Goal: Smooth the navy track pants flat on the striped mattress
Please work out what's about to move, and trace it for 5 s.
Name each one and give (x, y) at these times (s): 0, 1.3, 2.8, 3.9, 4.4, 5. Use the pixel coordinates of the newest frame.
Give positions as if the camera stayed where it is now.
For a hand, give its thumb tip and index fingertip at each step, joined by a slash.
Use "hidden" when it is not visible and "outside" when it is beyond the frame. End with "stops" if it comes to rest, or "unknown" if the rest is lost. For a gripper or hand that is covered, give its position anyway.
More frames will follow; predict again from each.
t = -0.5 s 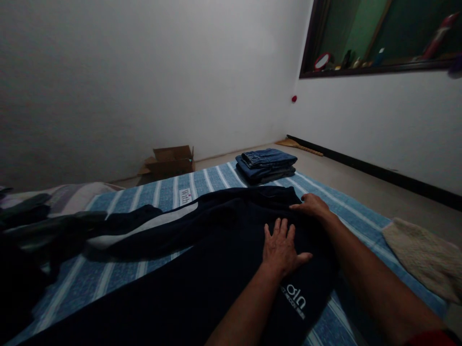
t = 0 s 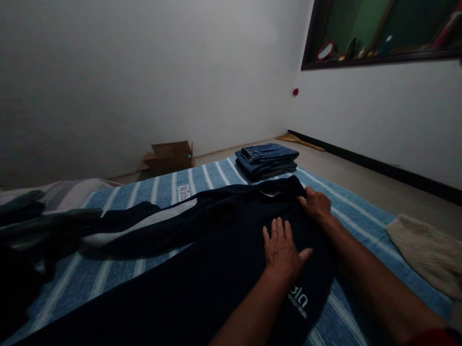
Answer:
left hand: (312, 247)/(287, 221) (296, 236)/(288, 219) stops
right hand: (299, 196)/(303, 193) (326, 246)/(329, 233) (305, 215)/(309, 215) (312, 212)/(316, 213) (329, 224)/(330, 224) (327, 228)/(327, 217)

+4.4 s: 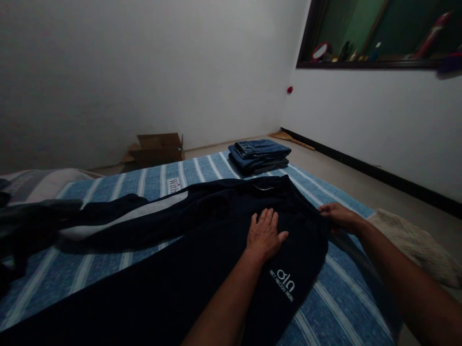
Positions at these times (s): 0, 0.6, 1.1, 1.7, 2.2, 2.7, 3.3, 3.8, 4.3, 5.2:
navy track pants: (216, 236) (217, 237) (217, 238) (219, 238) (219, 244) (220, 258) (228, 265) (229, 268) (219, 283) (217, 283)
right hand: (316, 218)/(317, 218) (314, 222)/(315, 212) (315, 223)/(314, 215) (289, 215)/(281, 214) (288, 220)/(280, 216) (289, 222)/(282, 218) (291, 224)/(284, 219) (293, 226)/(286, 221) (261, 236)/(257, 232) (166, 330)/(177, 284)

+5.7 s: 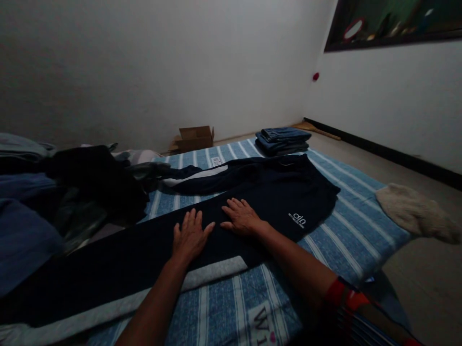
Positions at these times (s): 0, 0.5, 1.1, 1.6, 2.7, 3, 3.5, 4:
left hand: (211, 224)/(200, 213) (206, 226)/(200, 213) (199, 224)/(196, 213) (196, 223)/(187, 214) (195, 224)/(185, 214) (196, 224)/(185, 214) (196, 221)/(186, 212) (211, 218)/(205, 209)
right hand: (220, 226)/(222, 209) (201, 219)/(209, 205) unknown

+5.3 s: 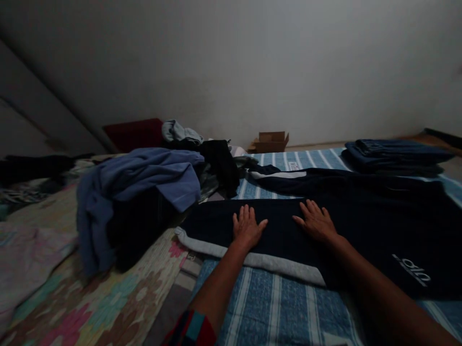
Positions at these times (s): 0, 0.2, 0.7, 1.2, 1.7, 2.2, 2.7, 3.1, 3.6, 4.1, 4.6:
navy track pants: (325, 228) (326, 226) (313, 221) (305, 219) (311, 218) (315, 220) (317, 222) stops
right hand: (295, 216)/(301, 204) (294, 217)/(299, 206) (243, 203)/(245, 203) unknown

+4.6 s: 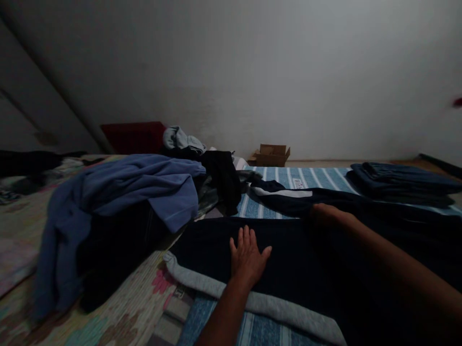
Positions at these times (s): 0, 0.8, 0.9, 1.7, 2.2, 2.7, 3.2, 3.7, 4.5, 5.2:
navy track pants: (332, 254) (333, 248) (331, 248) (332, 249) (340, 258) (337, 257) (333, 255) (337, 256) (328, 252) (309, 235)
left hand: (268, 245)/(252, 230) (265, 241)/(250, 226) (265, 240)/(250, 226) (264, 239)/(251, 225) (269, 251)/(254, 234) (259, 255)/(243, 239) (247, 246)/(231, 233) (244, 244)/(231, 232) (241, 247)/(232, 235) (241, 252)/(233, 235)
right hand: (314, 217)/(315, 217) (304, 236)/(303, 225) (304, 240)/(304, 226) (316, 254)/(316, 237) (319, 264)/(319, 246) (321, 267)/(320, 248) (320, 267)/(319, 249) (317, 261)/(317, 244) (317, 264)/(316, 248) (220, 223)/(221, 225)

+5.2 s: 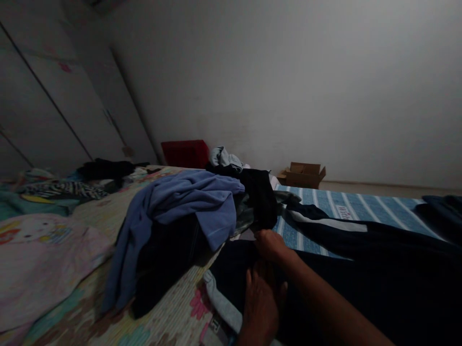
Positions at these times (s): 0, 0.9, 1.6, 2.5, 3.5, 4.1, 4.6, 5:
navy track pants: (375, 284) (371, 289) (390, 306) (422, 321) (420, 308) (408, 312) (411, 312) (411, 310)
left hand: (281, 283)/(271, 259) (284, 283)/(270, 259) (281, 283)/(275, 255) (287, 267)/(275, 248) (357, 298)/(336, 268) (380, 325)/(355, 282) (383, 325)/(356, 283) (363, 281)/(350, 261)
right hand: (258, 242)/(257, 244) (253, 244)/(249, 243) (256, 244)/(254, 244) (312, 278)/(311, 279) outside outside outside outside

